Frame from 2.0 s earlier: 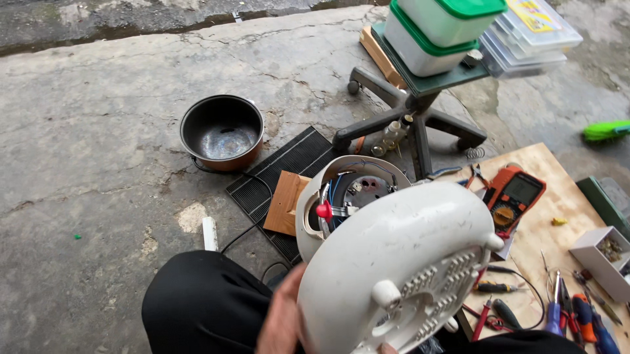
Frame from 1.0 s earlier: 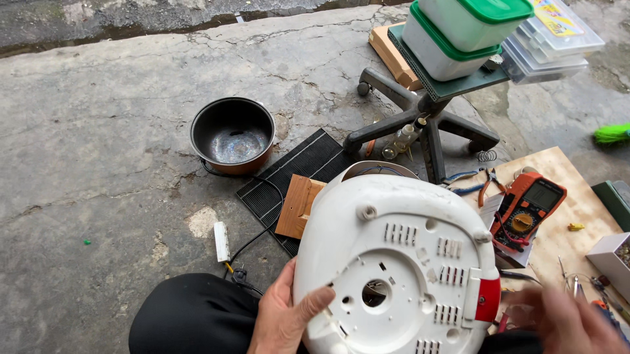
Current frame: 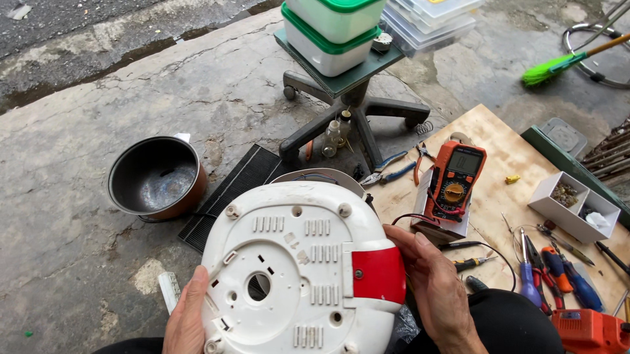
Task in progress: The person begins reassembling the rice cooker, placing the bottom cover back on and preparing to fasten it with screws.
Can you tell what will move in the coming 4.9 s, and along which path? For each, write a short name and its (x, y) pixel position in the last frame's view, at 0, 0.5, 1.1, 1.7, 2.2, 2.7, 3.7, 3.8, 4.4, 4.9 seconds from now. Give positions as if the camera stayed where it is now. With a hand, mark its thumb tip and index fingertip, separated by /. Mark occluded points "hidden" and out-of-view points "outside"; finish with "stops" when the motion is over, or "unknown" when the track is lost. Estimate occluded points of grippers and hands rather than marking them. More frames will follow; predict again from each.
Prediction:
white rice cooker bottom cover with red panel: (298, 273) (292, 259) (436, 227) (457, 224) (489, 229) (422, 214) (374, 203) (379, 204) (393, 204) (393, 216)
left hand: (200, 271)/(211, 277) (212, 229)/(207, 209) (410, 171)/(406, 97) outside/(462, 324) outside/(482, 336) (383, 299)/(364, 251) (307, 127)/(311, 135) (313, 130)/(316, 137) (218, 192)/(230, 174) (315, 266)/(310, 243)
right hand: (423, 240)/(384, 234) (404, 246)/(381, 235) (452, 312)/(416, 298) unknown

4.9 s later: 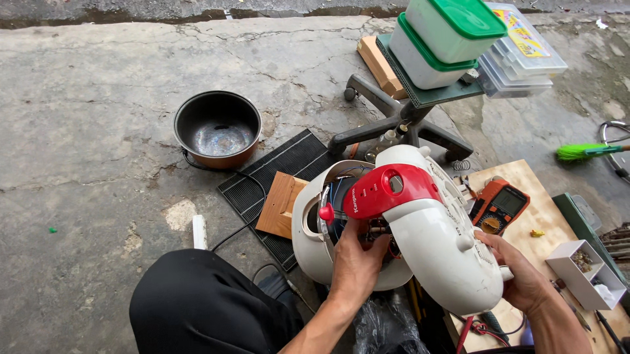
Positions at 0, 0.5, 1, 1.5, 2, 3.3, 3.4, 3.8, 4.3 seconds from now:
white rice cooker bottom cover with red panel: (435, 228) (425, 236) (407, 224) (386, 230) (378, 231) (369, 229) (370, 229) (373, 224) (369, 223)
white rice cooker body with wiring: (333, 231) (333, 231) (333, 231) (333, 231) (333, 231) (333, 231) (333, 231) (333, 231) (290, 198)
left hand: (383, 240)/(379, 222) (374, 242)/(375, 247) (317, 246)/(318, 232) (292, 232)/(297, 216) (300, 228)/(298, 219) (307, 229)/(299, 216) (308, 229)/(300, 217) (305, 228)/(299, 215) (313, 229)/(301, 215)
right hand: (480, 238)/(465, 249) (473, 246)/(458, 257) (464, 239)/(451, 247) (448, 240)/(440, 245) (435, 238)/(436, 243) (424, 234)/(431, 240) (426, 231)/(432, 238) (430, 224)/(442, 229) (425, 223)/(425, 225)

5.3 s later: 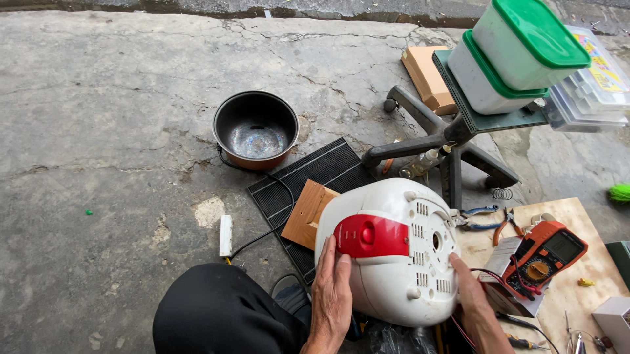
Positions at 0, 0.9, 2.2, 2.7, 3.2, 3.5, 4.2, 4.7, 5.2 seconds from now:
white rice cooker bottom cover with red panel: (399, 253) (402, 251) (403, 259) (403, 253) (408, 261) (411, 270) (408, 271) (416, 273) (417, 276)
white rice cooker body with wiring: (331, 221) (334, 248) (346, 283) hidden hidden hidden hidden hidden hidden
left hand: (345, 261)/(332, 239) (325, 253)/(306, 245) (425, 206)/(376, 184) (411, 206)/(377, 185) (409, 221)/(376, 190) (414, 235)/(379, 198) (408, 232)/(378, 200) (405, 233)/(378, 200) (409, 233)/(384, 202)
right hand: (454, 260)/(437, 271) (466, 255)/(472, 252) (473, 297)/(443, 284) (471, 291)/(451, 279) (481, 291)/(464, 283) (494, 271)/(467, 279) (487, 253)/(463, 276) (488, 262)/(468, 258) (494, 265)/(457, 264)

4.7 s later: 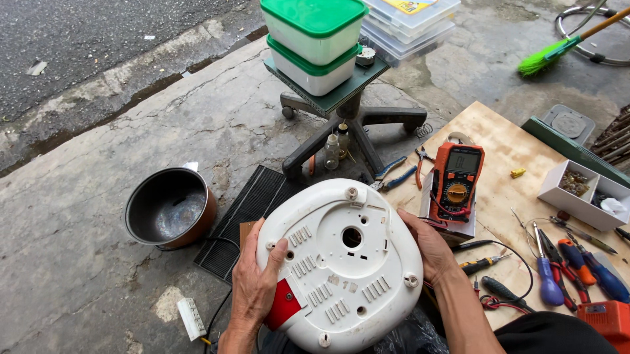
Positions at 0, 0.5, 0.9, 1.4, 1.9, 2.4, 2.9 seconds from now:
white rice cooker bottom cover with red panel: (338, 265) (341, 266) (339, 259) (334, 260) (314, 264) (282, 266) (273, 265)
white rice cooker body with wiring: hidden hidden hidden hidden hidden (353, 241) (337, 213)
left hand: (283, 248)/(264, 224) (286, 246)/(269, 224) (284, 246)/(264, 224) (277, 248)/(258, 227) (251, 241)/(241, 233) (225, 244)/(226, 241) (223, 239)/(230, 235)
right hand: (394, 218)/(379, 224) (403, 216)/(376, 233) (400, 215)/(369, 228) (390, 204)/(362, 228) (369, 214)/(349, 238) (377, 215)/(358, 218) (335, 238)/(329, 214)

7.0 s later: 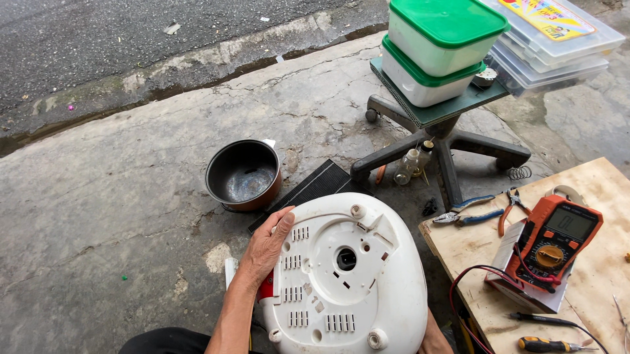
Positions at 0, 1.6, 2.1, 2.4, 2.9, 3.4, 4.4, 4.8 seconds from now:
white rice cooker bottom cover with red panel: (343, 277) (343, 277) (341, 278) (340, 278) (341, 279) (338, 281) (356, 277) (370, 275)
left hand: (290, 219)/(296, 213) (290, 220)/(295, 214) (287, 222)/(293, 216) (287, 222)/(292, 215) (288, 223)/(292, 216) (287, 228)/(275, 211) (371, 272)/(364, 259) (390, 271)/(383, 257)

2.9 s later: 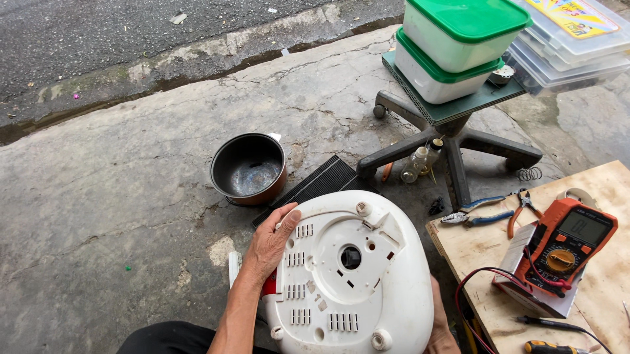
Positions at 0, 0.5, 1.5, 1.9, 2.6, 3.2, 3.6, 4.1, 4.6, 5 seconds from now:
white rice cooker bottom cover with red panel: (348, 275) (345, 277) (363, 274) (377, 272) stops
left hand: (296, 218)/(298, 210) (295, 222)/(282, 205) (380, 269)/(372, 256) (399, 268)/(392, 255) (401, 273)/(398, 255) (396, 273)/(395, 259) (393, 273)/(392, 259) (391, 273)/(392, 260) (393, 277)/(394, 259) (389, 273)/(387, 259)
right hand: (424, 267)/(389, 267) (409, 278)/(382, 266) (437, 276)/(404, 259) (448, 276)/(420, 258) (449, 280)/(423, 263) (452, 280)/(422, 258) (453, 271)/(423, 257) (452, 268)/(419, 254) (456, 275)/(425, 258) (459, 263)/(416, 252)

